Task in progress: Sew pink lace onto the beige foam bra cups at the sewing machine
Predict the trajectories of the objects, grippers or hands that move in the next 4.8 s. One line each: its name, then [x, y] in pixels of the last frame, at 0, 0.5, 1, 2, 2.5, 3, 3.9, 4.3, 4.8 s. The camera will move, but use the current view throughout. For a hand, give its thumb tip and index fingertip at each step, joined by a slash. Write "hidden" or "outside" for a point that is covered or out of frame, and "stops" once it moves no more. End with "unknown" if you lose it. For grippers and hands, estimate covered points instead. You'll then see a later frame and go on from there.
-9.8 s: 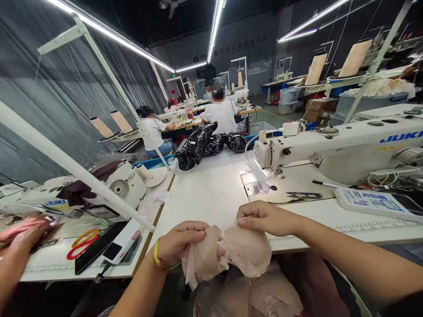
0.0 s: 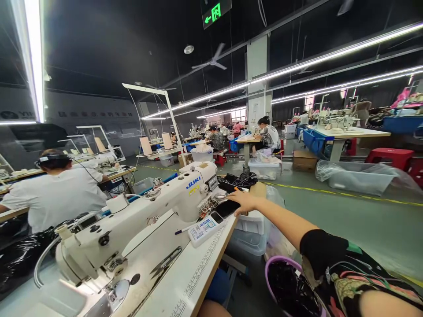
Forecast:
black smartphone: [226, 209] [240, 205] [232, 243] outside outside outside outside outside outside
right hand: [235, 216]/[226, 199] [245, 216]/[242, 200] unknown

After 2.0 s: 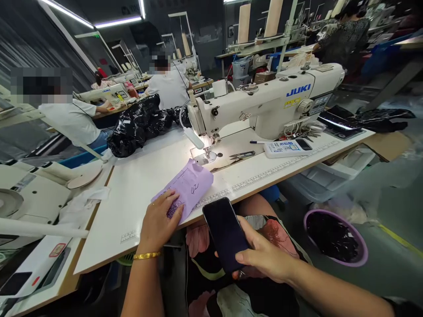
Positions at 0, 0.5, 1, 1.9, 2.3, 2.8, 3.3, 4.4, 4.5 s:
right hand: [234, 256]/[223, 222] [233, 248]/[228, 215] [237, 244]/[225, 218] [237, 266]/[227, 213] [234, 271]/[225, 215] [232, 273]/[224, 216] [232, 273]/[223, 216] [233, 240]/[223, 217] [230, 242]/[222, 221]

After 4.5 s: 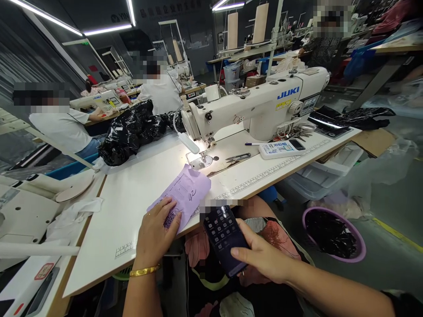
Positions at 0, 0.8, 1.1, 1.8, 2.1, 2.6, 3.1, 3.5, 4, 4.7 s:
black smartphone: [227, 239] [228, 237] [230, 237] [228, 232] [234, 240] [197, 261] [154, 266] [140, 269] [192, 245] [216, 228]
left hand: [179, 213]/[176, 202] [179, 212]/[177, 202] [179, 212]/[177, 202] [179, 213]/[176, 202] [179, 214]/[176, 202] [176, 229]/[172, 211] [169, 227]/[172, 211] [166, 227]/[170, 210] [174, 227]/[172, 208] [177, 223]/[168, 207]
right hand: [232, 250]/[222, 228] [233, 240]/[224, 227] [232, 228]/[226, 230] [233, 243]/[222, 218] [232, 219]/[224, 221] [201, 247]/[183, 234] [157, 263]/[146, 254] [137, 277]/[133, 266] [194, 227]/[184, 219] [220, 211]/[209, 210]

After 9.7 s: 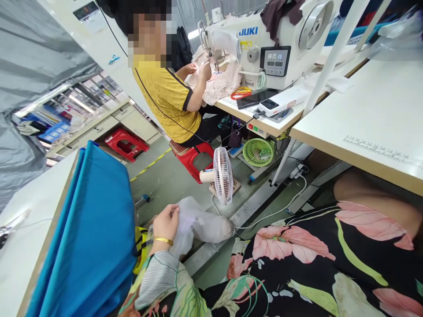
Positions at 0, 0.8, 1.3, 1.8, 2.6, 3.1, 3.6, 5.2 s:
translucent plastic bag: [197, 225] [144, 200] hidden hidden hidden hidden hidden hidden
left hand: [176, 210]/[178, 209] [72, 147]/[82, 161] unknown

